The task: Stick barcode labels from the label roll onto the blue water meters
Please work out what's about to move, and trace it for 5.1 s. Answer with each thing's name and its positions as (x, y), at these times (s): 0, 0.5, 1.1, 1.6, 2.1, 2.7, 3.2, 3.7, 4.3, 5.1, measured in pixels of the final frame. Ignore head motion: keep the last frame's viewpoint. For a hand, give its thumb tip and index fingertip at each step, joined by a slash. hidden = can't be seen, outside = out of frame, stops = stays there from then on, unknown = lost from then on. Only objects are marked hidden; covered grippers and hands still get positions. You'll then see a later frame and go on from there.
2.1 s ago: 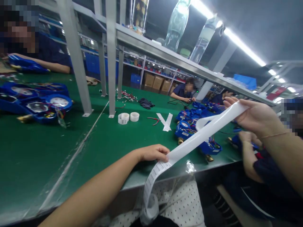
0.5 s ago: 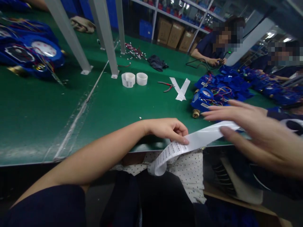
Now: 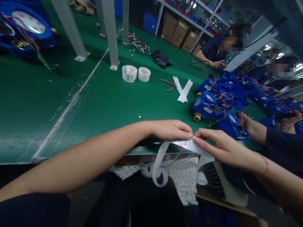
white barcode label strip: (173, 145) (161, 145) (164, 143) (172, 126) (169, 115) (221, 108) (218, 97) (168, 94) (156, 99) (177, 101)
blank white backing paper strip: (204, 154) (199, 158) (227, 183) hidden hidden hidden hidden hidden hidden hidden
left hand: (196, 141)/(188, 143) (195, 131)/(189, 136) (187, 121)/(184, 125) (185, 97)/(186, 102) (162, 74)/(162, 78) (202, 103)/(201, 109) (209, 148)/(217, 140) (170, 62)/(185, 68) (137, 66)/(148, 70) (176, 111)/(172, 113)
right hand: (196, 142)/(197, 146) (198, 151)/(193, 149) (234, 176)/(240, 181) (218, 149)/(209, 146) (168, 139)/(160, 133) (257, 57)/(250, 47) unknown

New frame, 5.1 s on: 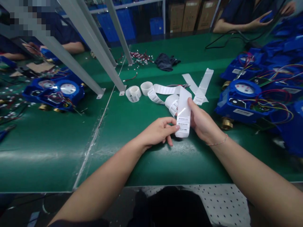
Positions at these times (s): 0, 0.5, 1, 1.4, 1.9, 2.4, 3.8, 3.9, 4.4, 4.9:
white barcode label strip: (182, 113) (171, 109) (166, 110) (164, 106) (165, 107) (169, 109) (173, 107) (173, 106) (174, 109) (170, 111)
left hand: (183, 128)/(180, 131) (178, 132)/(179, 127) (168, 109)/(165, 111) (160, 101)/(159, 105) (165, 104)/(162, 108) (171, 107)/(169, 111) (177, 117)/(174, 108) (177, 117)/(174, 107) (176, 116)/(174, 110) (174, 111)/(171, 111)
right hand: (187, 98)/(178, 108) (173, 117)/(171, 114) (173, 116)/(170, 118) (173, 115)/(169, 113) (171, 119)/(174, 108) (173, 121)/(176, 107) (174, 113)/(175, 114) (174, 114)/(175, 112) (180, 109)/(178, 109) (175, 117)/(179, 106)

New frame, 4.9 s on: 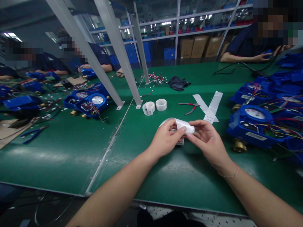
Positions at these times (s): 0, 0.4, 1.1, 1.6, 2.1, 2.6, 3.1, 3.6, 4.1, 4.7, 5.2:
white barcode label strip: (184, 127) (190, 126) (192, 124) (194, 126) (194, 126) (192, 125) (193, 126) (198, 123) (195, 124) (194, 125) (191, 125)
left hand: (188, 128)/(185, 128) (192, 133)/(189, 122) (191, 128)/(186, 121) (192, 132)/(186, 123) (194, 137)/(191, 126) (192, 132)/(189, 124) (192, 131)/(188, 122) (194, 135)/(190, 119) (192, 134)/(189, 121) (192, 135)/(187, 124) (191, 133)/(185, 124)
right hand: (190, 133)/(193, 124) (192, 129)/(193, 125) (193, 133)/(195, 124) (193, 132)/(194, 125) (196, 132)/(190, 128) (195, 135)/(196, 123) (193, 137)/(197, 124) (196, 134)/(199, 121) (196, 131)/(196, 123) (194, 132)/(192, 125) (193, 133)/(191, 124)

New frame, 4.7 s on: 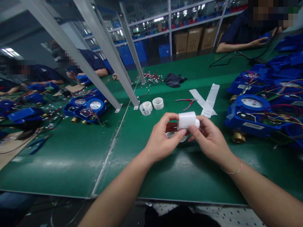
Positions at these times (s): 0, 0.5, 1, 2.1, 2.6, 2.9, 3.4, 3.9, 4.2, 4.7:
white barcode label strip: (188, 120) (186, 121) (187, 123) (183, 122) (182, 122) (182, 122) (183, 121) (183, 121) (173, 124) (175, 119)
left hand: (187, 131)/(181, 121) (186, 129)/(180, 120) (185, 130)/(180, 120) (184, 127)/(180, 120) (184, 127)/(180, 119) (183, 127)/(179, 119) (183, 129)/(176, 117) (181, 127)/(183, 124) (174, 127)/(174, 124) (179, 123)/(179, 120)
right hand: (189, 127)/(187, 121) (188, 129)/(185, 120) (189, 127)/(188, 119) (188, 126)/(187, 119) (185, 130)/(186, 119) (183, 130)/(185, 122) (185, 127)/(184, 121) (185, 127)/(185, 118) (187, 123)/(190, 121) (186, 123)/(189, 121)

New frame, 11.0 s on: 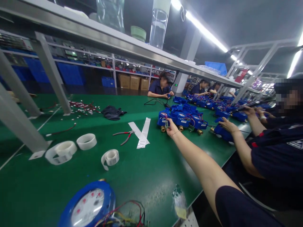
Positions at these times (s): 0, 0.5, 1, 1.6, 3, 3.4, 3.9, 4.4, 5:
blue water meter: hidden outside (90, 214) outside stops
green wired circuit board: hidden outside (129, 206) outside outside outside outside outside (135, 182)

